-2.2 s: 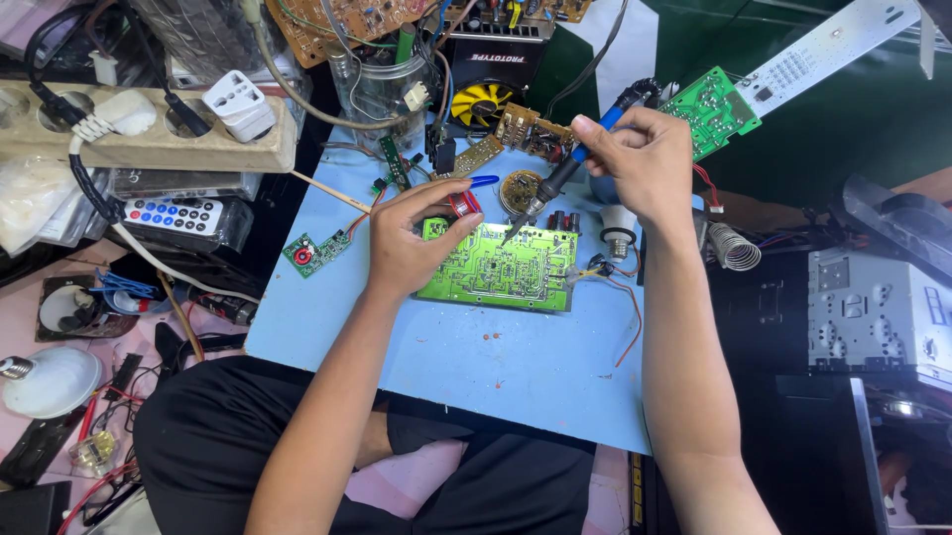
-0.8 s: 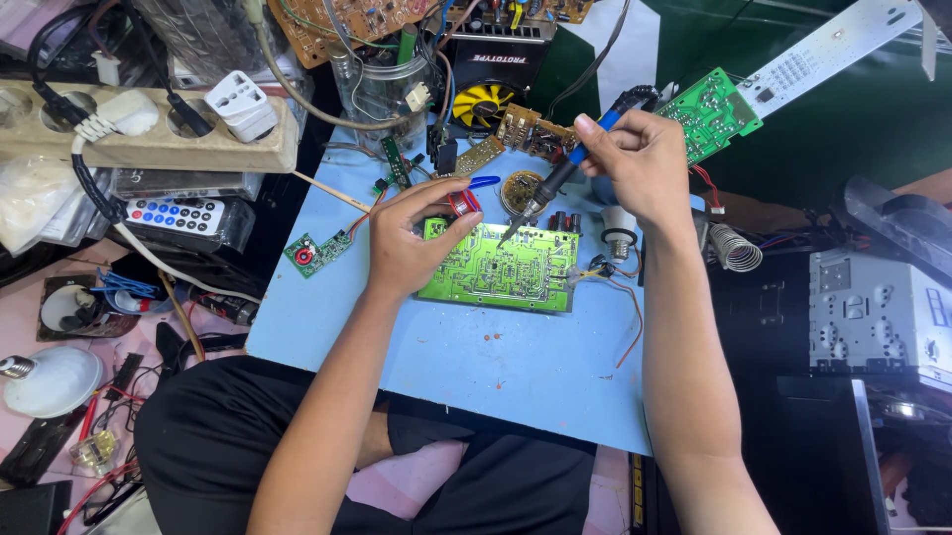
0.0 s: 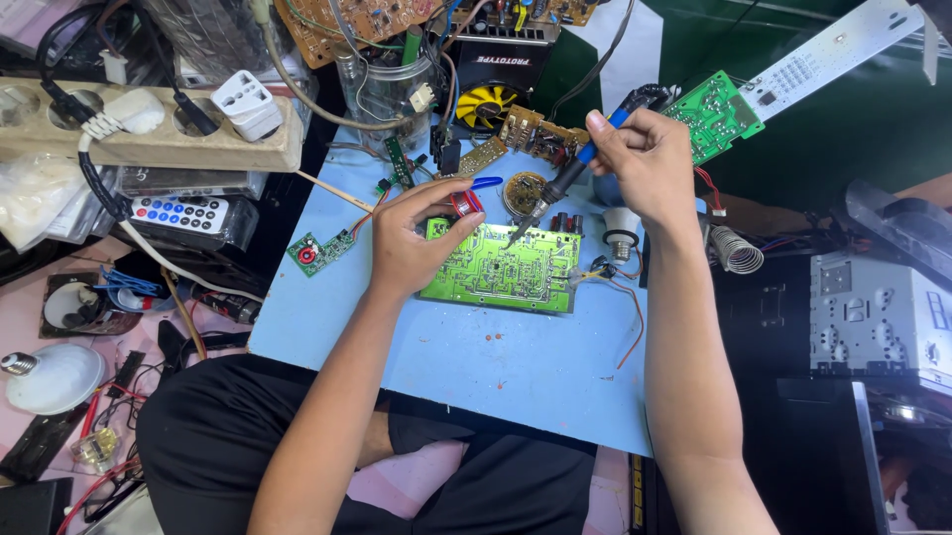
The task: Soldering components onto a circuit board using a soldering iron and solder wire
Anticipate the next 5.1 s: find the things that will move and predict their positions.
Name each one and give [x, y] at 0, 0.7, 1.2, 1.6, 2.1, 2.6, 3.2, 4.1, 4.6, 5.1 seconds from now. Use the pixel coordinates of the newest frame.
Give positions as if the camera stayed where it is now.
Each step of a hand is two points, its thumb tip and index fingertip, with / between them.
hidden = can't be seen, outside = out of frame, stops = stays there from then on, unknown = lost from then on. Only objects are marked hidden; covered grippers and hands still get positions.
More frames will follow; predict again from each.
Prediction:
blue and black soldering iron: [579, 163] [574, 163] [574, 164] [577, 163] [576, 163] [574, 163] [578, 162] [570, 165] [600, 159] [612, 154]
red solder wire spool: [466, 204] [467, 204] [464, 206] [464, 205] [465, 206] [462, 204] [464, 203] [455, 199] [446, 191] [433, 185]
left hand: [481, 218]/[468, 188] [482, 218]/[469, 187] [480, 216]/[469, 188] [480, 218]/[470, 186] [481, 218]/[468, 186] [480, 216]/[467, 184] [479, 215]/[469, 184] [472, 208]/[462, 180] [449, 194]/[444, 171] [440, 185]/[434, 162]
right hand: [592, 119]/[596, 138] [587, 121]/[591, 138] [586, 119]/[592, 139] [589, 120]/[594, 139] [589, 119]/[595, 139] [589, 118]/[593, 137] [594, 116]/[594, 137] [587, 117]/[588, 139] [625, 107]/[618, 128] [639, 103]/[622, 120]

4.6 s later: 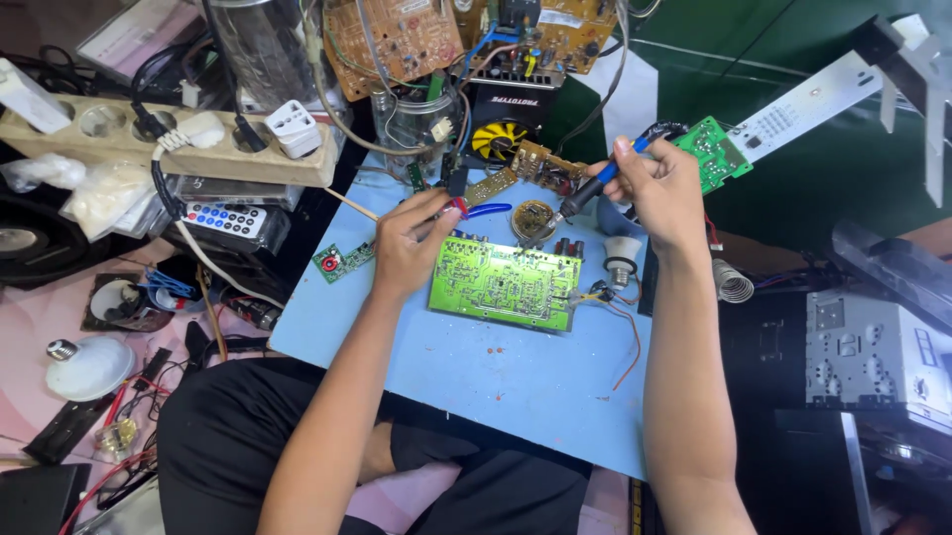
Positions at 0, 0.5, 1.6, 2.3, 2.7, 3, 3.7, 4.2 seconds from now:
blue and black soldering iron: [595, 184] [605, 180] [580, 177] [575, 176] [575, 177] [576, 182] [566, 177] [563, 178]
left hand: [458, 210]/[455, 191] [450, 203]/[446, 183] [451, 221]/[451, 182] [456, 228]/[451, 194] [458, 217]/[456, 195] [470, 220]/[477, 196] [481, 225]/[477, 201] [479, 221]/[475, 203]
right hand: [617, 139]/[612, 158] [628, 135]/[614, 150] [585, 159]/[588, 156] [577, 158]/[578, 156] [575, 155]/[577, 155] [578, 158]/[584, 160] [565, 154]/[575, 160] [560, 157]/[572, 163]

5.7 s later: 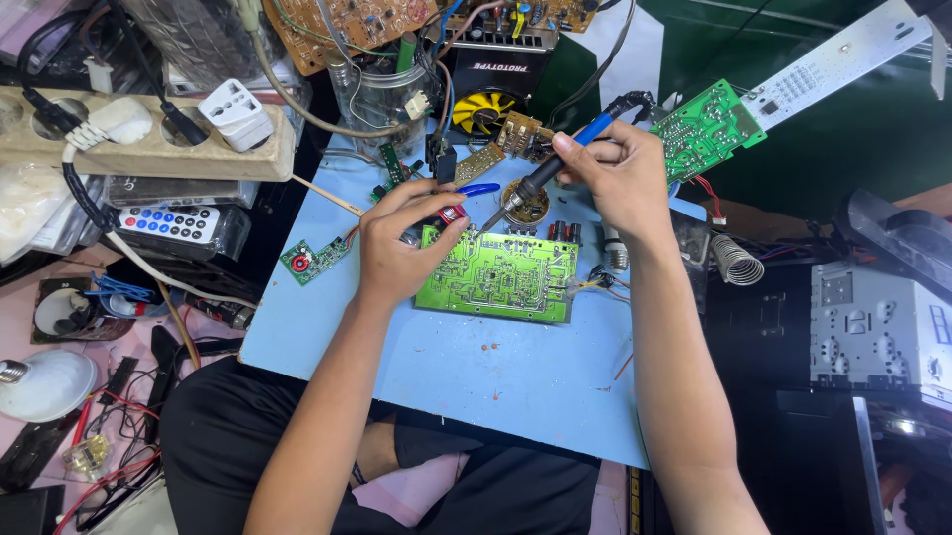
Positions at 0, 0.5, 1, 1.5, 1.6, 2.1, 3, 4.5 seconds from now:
blue and black soldering iron: [555, 163] [555, 163] [555, 163] [553, 165] [553, 165] [551, 166] [552, 164] [573, 154]
left hand: [465, 217]/[464, 196] [466, 218]/[466, 200] [465, 221]/[466, 203] [461, 210]/[444, 181] [460, 209]/[444, 180] [463, 209]/[446, 181] [459, 208]/[441, 180] [448, 213]/[454, 193]
right hand: [555, 139]/[568, 143] [556, 139]/[568, 144] [557, 136]/[569, 143] [553, 139]/[565, 145] [551, 140]/[563, 146] [549, 138]/[564, 146] [554, 133]/[568, 142] [577, 126]/[589, 137]

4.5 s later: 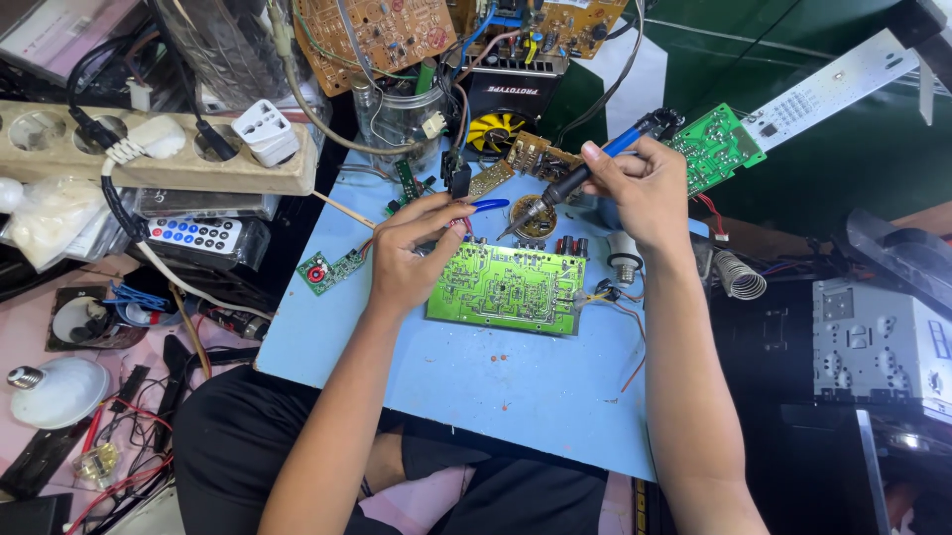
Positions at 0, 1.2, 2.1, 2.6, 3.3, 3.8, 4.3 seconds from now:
left hand: [462, 227]/[468, 208] [468, 239]/[474, 206] [462, 222]/[465, 198] [460, 220]/[467, 196] [467, 233]/[468, 188] stops

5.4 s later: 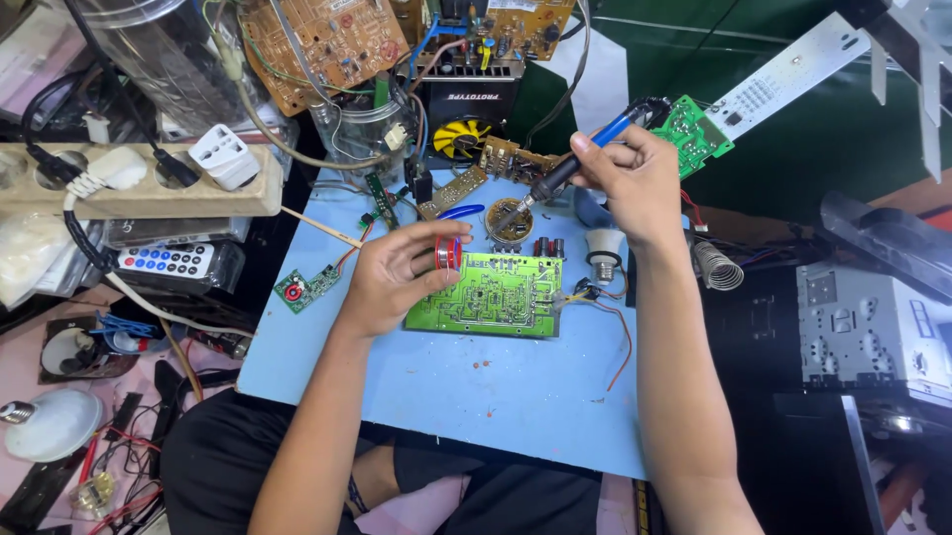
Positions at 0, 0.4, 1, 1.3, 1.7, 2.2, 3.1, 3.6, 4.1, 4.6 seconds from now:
blue and black soldering iron: [571, 165] [571, 172] [559, 176] [553, 176] [552, 173] [558, 171] [544, 176] stops
red solder wire spool: [448, 254] [453, 251] [445, 248] [439, 239] [434, 230] [440, 229] stops
left hand: [463, 280]/[455, 227] [464, 262]/[465, 238] [461, 254]/[458, 238] [456, 254]/[452, 244] [444, 246]/[448, 235] [447, 249]/[462, 242] stops
right hand: [574, 139]/[584, 145] [577, 147]/[580, 151] [560, 154]/[565, 155] [554, 151]/[560, 152] [553, 147]/[557, 150] [565, 139]/[561, 143] [536, 166]/[546, 160] [528, 168]/[545, 162] stops

